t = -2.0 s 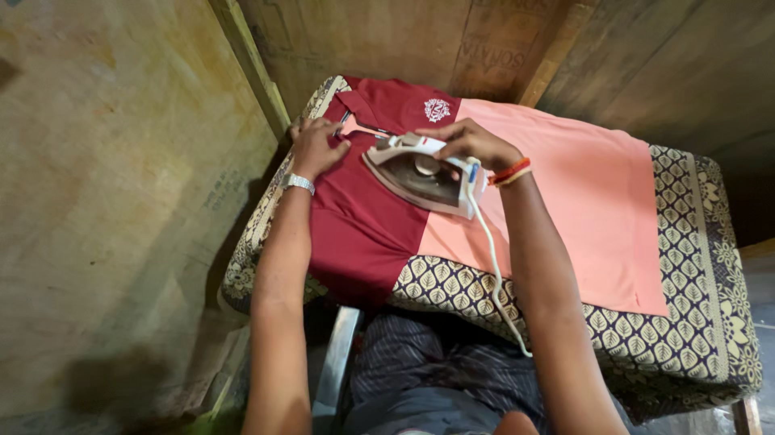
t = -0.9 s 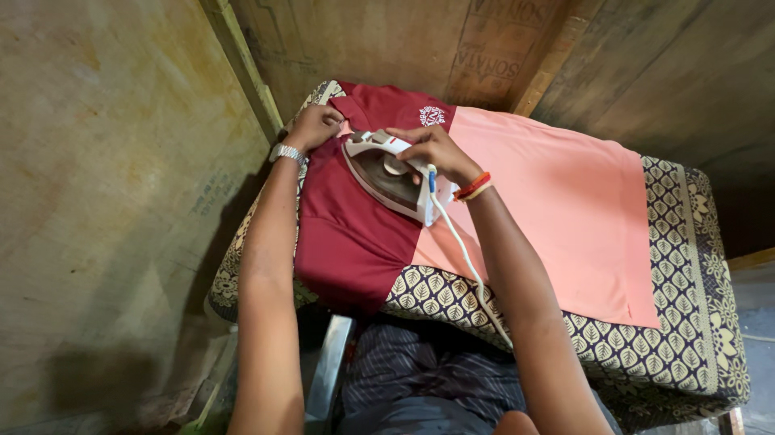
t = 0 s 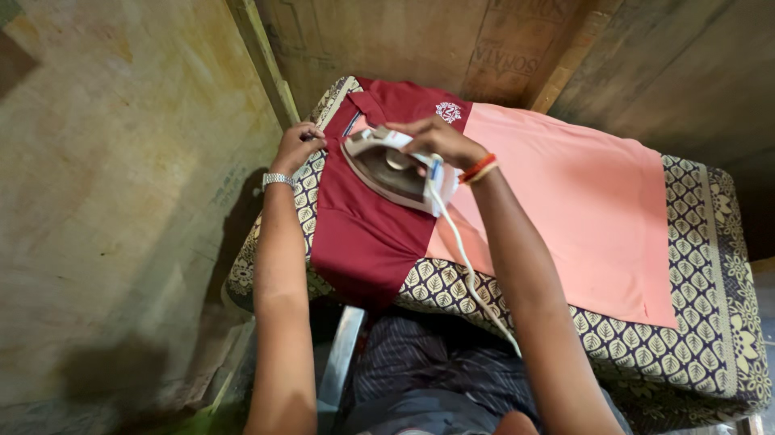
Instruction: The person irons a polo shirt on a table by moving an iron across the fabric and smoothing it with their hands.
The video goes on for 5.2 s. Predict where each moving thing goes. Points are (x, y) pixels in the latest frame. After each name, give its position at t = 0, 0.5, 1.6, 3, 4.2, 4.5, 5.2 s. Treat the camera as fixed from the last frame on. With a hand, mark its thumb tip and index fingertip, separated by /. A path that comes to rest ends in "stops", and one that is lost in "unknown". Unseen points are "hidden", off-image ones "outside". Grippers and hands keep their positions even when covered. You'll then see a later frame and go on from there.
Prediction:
white and brown corded iron: (400, 169) (377, 163) (406, 204) (438, 199) (541, 245) (556, 236) (591, 240)
left hand: (324, 144)/(321, 142) (309, 123)/(312, 130) (328, 136)/(317, 132) (382, 157)/(380, 138) (441, 181)/(430, 162) (476, 188)/(470, 159) (491, 284)/(513, 257)
right hand: (409, 149)/(392, 143) (379, 141)/(365, 128) (418, 189)/(397, 172) (441, 178)/(445, 157) (559, 229)/(563, 202) (578, 218)/(574, 193) (615, 220)/(616, 196)

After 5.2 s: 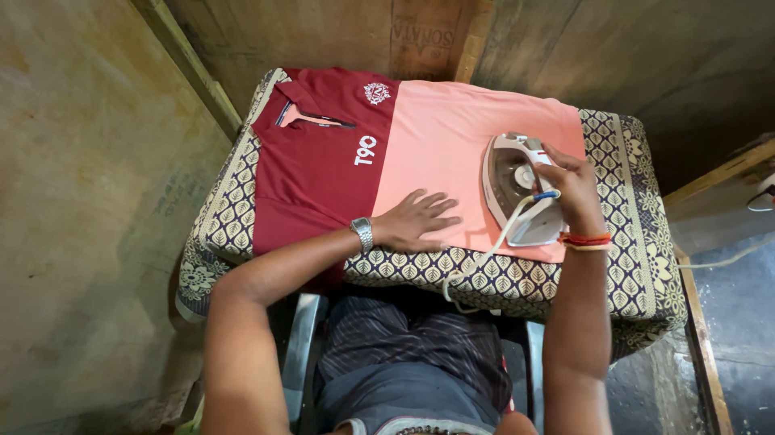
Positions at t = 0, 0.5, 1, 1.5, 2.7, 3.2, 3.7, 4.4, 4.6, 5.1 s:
white and brown corded iron: (521, 188) (555, 251) (551, 176) (600, 236) (681, 124) (691, 95) (674, 110) stops
left hand: (439, 247)/(457, 218) (478, 202)/(474, 166) (488, 243)/(505, 215) (499, 248)/(518, 217) (533, 307)/(575, 287) (525, 304)/(570, 282) (525, 302)/(556, 278) (302, 174)/(283, 152) (288, 171)/(258, 155) (268, 177)/(253, 169)
right hand: (537, 166)/(537, 144) (576, 249)/(575, 219) (572, 149)/(576, 132) (622, 222)/(629, 200) (686, 143)/(705, 148) (679, 126)/(715, 122) (611, 186)/(654, 166) (676, 289)/(724, 277) (618, 246)/(644, 244) (586, 232)/(605, 231)

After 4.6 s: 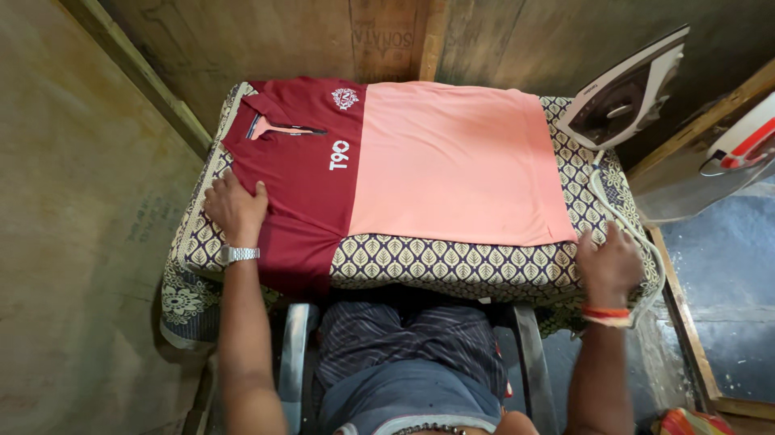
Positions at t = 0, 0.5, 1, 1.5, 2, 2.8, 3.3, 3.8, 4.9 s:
maroon and pink polo shirt: (392, 167) (393, 166) (392, 175) (400, 218) (398, 202) stops
left hand: (262, 186)/(229, 171) (242, 193)/(226, 186) (227, 207)/(213, 189) (236, 285)/(215, 251) (372, 185)/(358, 158) (310, 131)/(288, 108) (357, 147)/(335, 123) (298, 137)/(274, 118) (526, 431)/(579, 409)
right hand: (588, 231)/(611, 227) (558, 221)/(575, 218) (576, 243)/(587, 235) (587, 314)/(596, 303) (471, 196)/(476, 170) (515, 156)/(530, 131) (498, 166)/(513, 138) (539, 182)/(547, 160) (560, 213)/(566, 194)

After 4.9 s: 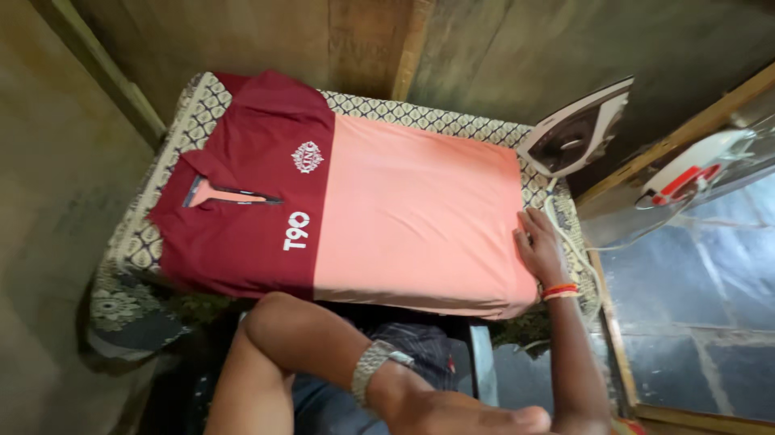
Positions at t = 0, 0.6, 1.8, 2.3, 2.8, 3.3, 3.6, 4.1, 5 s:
white and brown corded iron: (576, 133) (576, 133) (565, 241) (546, 229) (554, 234) (539, 211) (552, 237) (545, 195) (545, 212)
left hand: outside/(528, 417) (518, 388)/(553, 360) (483, 226)/(488, 213) (481, 226)/(485, 209) (496, 188)/(495, 187) (503, 161)/(500, 156) (508, 162)/(506, 162) (500, 160)/(497, 161) (479, 174)/(483, 161)
right hand: (514, 232)/(519, 215) (517, 238)/(520, 224) (577, 246)/(571, 245) (555, 220)/(548, 211) (563, 239)/(557, 216) (545, 206)/(540, 189) (559, 249)/(552, 223) (546, 187)/(543, 172) (549, 203)/(544, 188)

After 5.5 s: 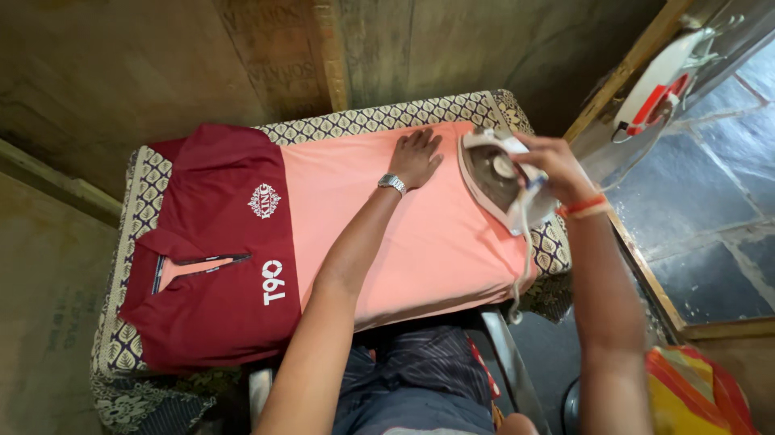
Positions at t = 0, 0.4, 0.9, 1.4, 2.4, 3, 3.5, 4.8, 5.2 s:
white and brown corded iron: (504, 178) (538, 260) (530, 245) (533, 224) (510, 246) (465, 166) (463, 161) (455, 167) (449, 173)
left hand: (440, 158)/(437, 137) (451, 161)/(443, 137) (414, 203)/(407, 171) (448, 283)/(463, 255) (432, 178)/(426, 151) (419, 167)/(413, 146) (418, 165)/(404, 141) (410, 162)/(395, 140) (406, 164)/(399, 143)
right hand: (514, 157)/(510, 138) (557, 253)/(549, 221) (552, 233)/(543, 204) (554, 207)/(547, 178) (532, 231)/(519, 206) (474, 143)/(472, 124) (471, 138)/(471, 120) (456, 141)/(452, 127) (453, 155)/(447, 137)

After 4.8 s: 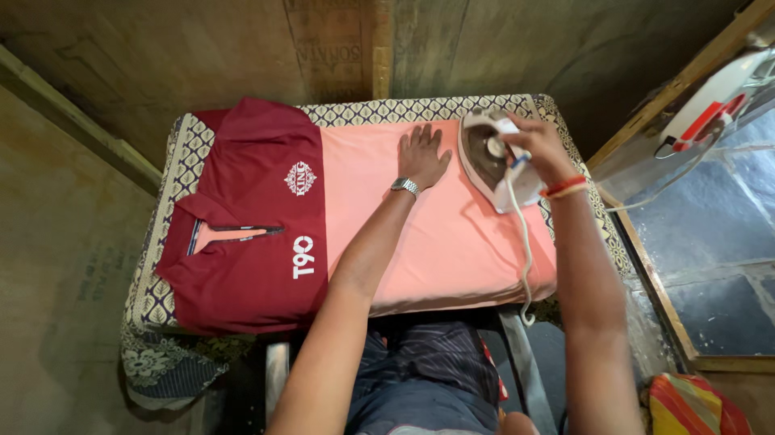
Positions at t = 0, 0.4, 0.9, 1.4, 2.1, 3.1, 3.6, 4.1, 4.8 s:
white and brown corded iron: (498, 161) (491, 167) (487, 188) (479, 182) (460, 187) (412, 156) (388, 162) (376, 178) (355, 160)
left hand: (449, 154)/(437, 130) (446, 155)/(440, 134) (435, 153)/(432, 133) (423, 153)/(419, 132) (399, 152)/(395, 132) (364, 151)/(357, 135) (339, 149)/(344, 138) (321, 140)/(319, 129) (314, 139)/(315, 131)
right hand: (502, 135)/(499, 121) (498, 148)/(494, 131) (498, 174)/(487, 155) (486, 164)/(476, 150) (468, 169)/(456, 147) (414, 133)/(407, 114) (391, 136)/(383, 114) (383, 156)/(366, 136) (355, 134)/(352, 116)

